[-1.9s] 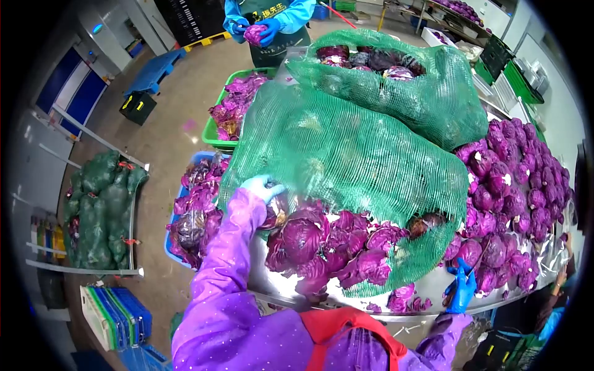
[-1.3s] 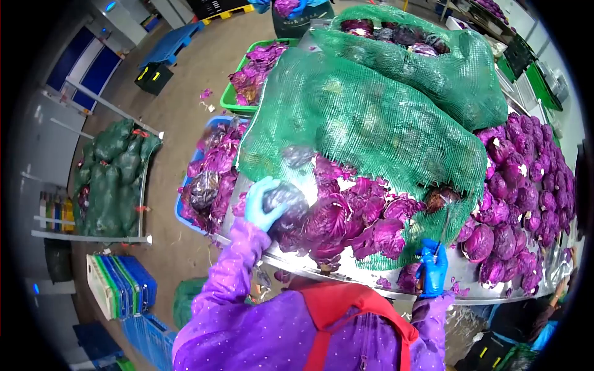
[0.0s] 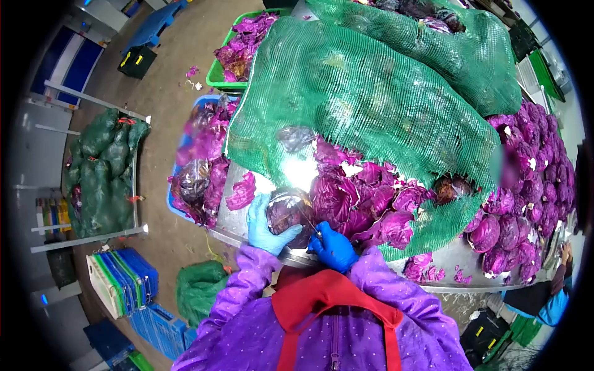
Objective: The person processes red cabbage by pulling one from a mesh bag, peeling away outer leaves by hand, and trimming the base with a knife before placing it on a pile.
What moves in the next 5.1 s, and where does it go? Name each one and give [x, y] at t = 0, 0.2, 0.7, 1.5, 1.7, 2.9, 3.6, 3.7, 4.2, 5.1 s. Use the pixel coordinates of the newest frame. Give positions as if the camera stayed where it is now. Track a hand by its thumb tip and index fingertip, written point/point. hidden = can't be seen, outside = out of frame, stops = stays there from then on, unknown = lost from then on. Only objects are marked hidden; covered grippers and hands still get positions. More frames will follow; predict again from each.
small trimming knife: [311, 224] [312, 220] [317, 210] [315, 211] [315, 212] [328, 188] [296, 197] [297, 198] [322, 172] [328, 182]
left hand: [299, 228]/[266, 195] [301, 226]/[269, 192] [304, 218]/[275, 187] [289, 234]/[258, 203] [288, 237]/[257, 206] [302, 227]/[267, 207] [290, 228]/[256, 205] [291, 225]/[258, 202] [299, 232]/[269, 205] [287, 226]/[259, 203]
right hand: [312, 240]/[318, 232] [313, 235]/[321, 227] [318, 226]/[325, 212] [308, 228]/[308, 212] [308, 225]/[304, 196] [325, 195]/[326, 188] [300, 212]/[299, 182] [302, 211]/[295, 185] [317, 175]/[317, 169] [332, 200]/[334, 190]

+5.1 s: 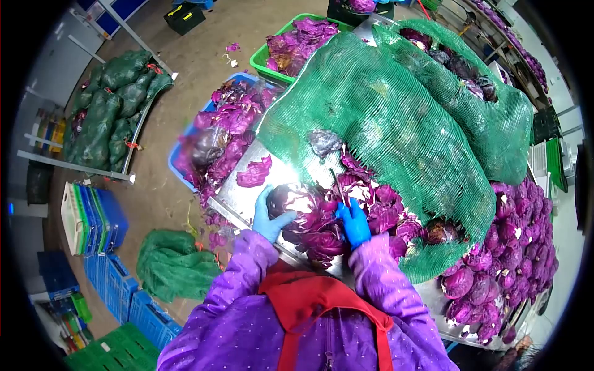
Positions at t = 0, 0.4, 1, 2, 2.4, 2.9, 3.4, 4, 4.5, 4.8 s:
large red cabbage: [292, 207] [298, 202] [301, 191] [302, 194] [306, 190] [284, 197] [292, 204] [303, 197] [305, 199] [285, 206]
small trimming knife: [340, 190] [322, 197] [319, 179] [325, 187] [326, 160] [335, 175] [337, 190] [321, 192] [340, 169] [339, 173]
left hand: [295, 216]/[273, 187] [305, 211]/[280, 185] [310, 192]/[284, 173] [309, 208]/[287, 177] [315, 203]/[291, 175] [283, 204]/[264, 175] [298, 225]/[269, 184] [311, 221]/[288, 174] [309, 223]/[293, 176] [292, 233]/[266, 184]
right hand: [339, 207]/[342, 199] [321, 212]/[327, 188] [322, 186]/[326, 176] [325, 199]/[330, 175] [330, 173]/[332, 173] [337, 192]/[336, 189] [340, 207]/[340, 203] [317, 212]/[327, 188] [339, 176]/[344, 172] [338, 182]/[340, 179]

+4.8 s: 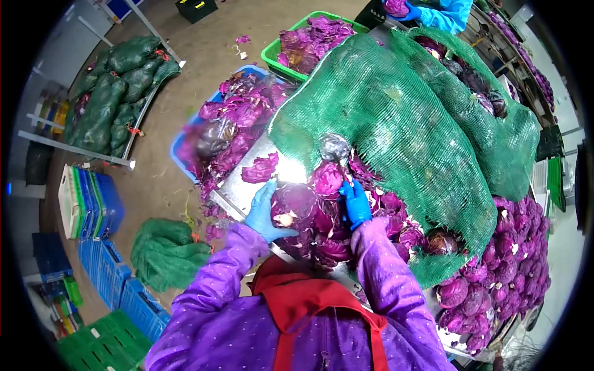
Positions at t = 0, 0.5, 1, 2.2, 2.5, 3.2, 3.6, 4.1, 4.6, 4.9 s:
large red cabbage: [291, 206] [306, 204] [307, 206] [282, 205] [278, 198] [254, 199] [272, 196] [286, 195] stops
small trimming knife: [346, 175] [328, 194] [352, 180] [304, 196] [302, 192] [301, 179] [323, 168] [306, 178] stops
left hand: [295, 233]/[273, 181] [308, 229]/[288, 184] [304, 228]/[288, 185] [292, 215]/[270, 188] [286, 210]/[266, 183] [251, 203]/[237, 187] [280, 207]/[257, 186] [298, 211]/[276, 180] [296, 212]/[278, 181] [298, 213]/[283, 180]
right hand: [345, 185]/[346, 182] [317, 219]/[329, 199] [336, 204]/[342, 196] [296, 210]/[303, 194] [297, 205]/[300, 194] [295, 201]/[302, 191] [312, 195]/[321, 174] [302, 194]/[307, 192] [302, 194]/[308, 193] [307, 197]/[312, 192]

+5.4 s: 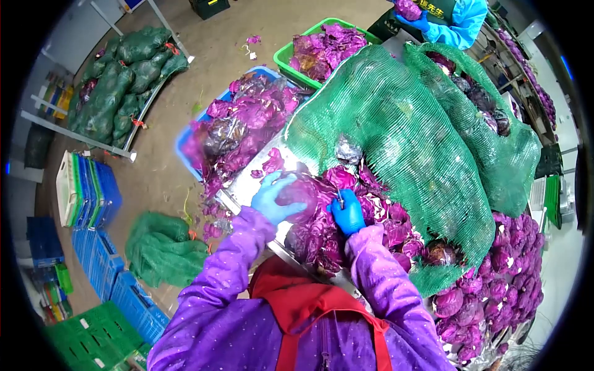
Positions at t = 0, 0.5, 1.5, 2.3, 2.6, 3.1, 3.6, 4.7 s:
large red cabbage: [297, 198] [293, 197] [280, 201] [279, 200] [279, 198] [281, 197] [284, 199] [249, 189]
small trimming knife: [333, 189] [321, 187] [343, 176] [312, 196] [310, 193] [307, 193] [310, 194] [343, 189]
left hand: [303, 208]/[294, 177] [302, 213]/[275, 184] [287, 206]/[264, 182] [287, 199]/[258, 184] [287, 198]/[259, 184] [289, 200]/[261, 185] [293, 217]/[280, 183] [282, 199]/[278, 176]
right hand: [332, 200]/[335, 198] [314, 199]/[320, 179] [329, 186]/[334, 175] [299, 218]/[306, 202] [298, 216]/[305, 201] [300, 216]/[306, 201] [296, 213]/[303, 205] [333, 209]/[340, 197]

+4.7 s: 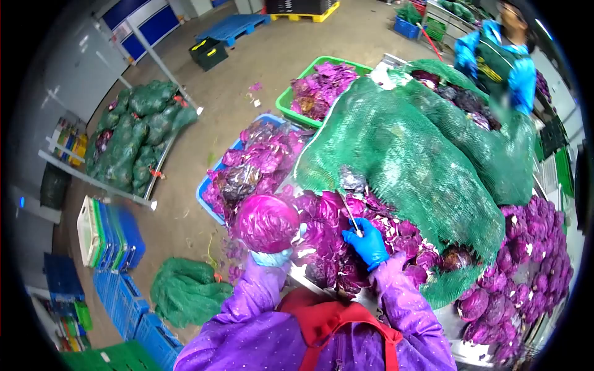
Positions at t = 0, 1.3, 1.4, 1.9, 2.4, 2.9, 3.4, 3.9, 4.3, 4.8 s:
large red cabbage: [267, 224] [511, 319] [511, 315] [509, 304] stops
small trimming knife: [350, 214] [493, 337] [494, 334] [483, 337] [469, 331] [447, 323] [424, 308] [427, 299] [406, 297] [377, 278]
small dark red cabbage: hidden hidden hidden hidden hidden hidden hidden [389, 212] [366, 274] [365, 270]
bunch of loose cabbage leaves: [327, 237] [327, 237] [327, 237] [338, 226] [289, 203] [269, 157] [273, 165] stops
left hand: [296, 229]/[290, 210] [420, 297]/[414, 286] [404, 297]/[403, 284] [380, 295]/[385, 263] [324, 263]/[334, 240] [258, 201]/[255, 172] [391, 189]/[387, 155] [385, 238]/[394, 192] [365, 292]/[365, 253] [370, 287]/[353, 250]
right hand: [343, 234]/[349, 223] [512, 328]/[504, 330] [513, 322]/[504, 327] [502, 329]/[501, 327] [488, 321]/[487, 315] [465, 307]/[462, 301] [405, 323]/[402, 314] [409, 315]/[408, 307] [400, 297]/[400, 295] [373, 295]/[379, 291]

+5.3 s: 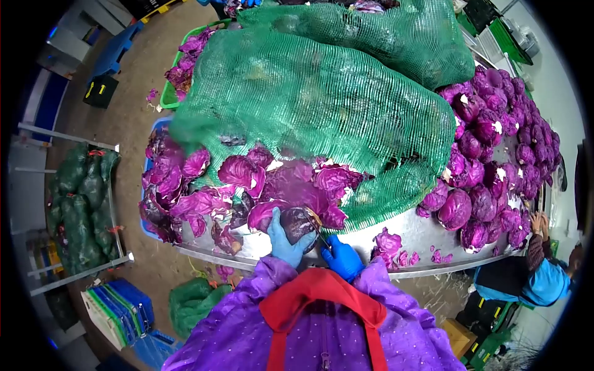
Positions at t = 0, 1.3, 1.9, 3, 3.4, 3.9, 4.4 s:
small trimming knife: [323, 240] [327, 213] [324, 209] [314, 178] [300, 221] [305, 226] [312, 187]
small dark red cabbage: [299, 225] [278, 231] [288, 229] [279, 237] [283, 232] [287, 230] [291, 225]
left hand: [314, 237]/[273, 211] [294, 241]/[263, 217] [301, 241]/[272, 211] [281, 237]/[266, 214] [275, 223]/[266, 220] [281, 222]/[269, 225] [286, 219]/[270, 218]
right hand: [322, 250]/[328, 243] [323, 227]/[323, 225] [322, 222]/[325, 203] [318, 188]/[312, 190] [300, 240]/[304, 216] [303, 237]/[307, 211] [318, 203]/[317, 202]

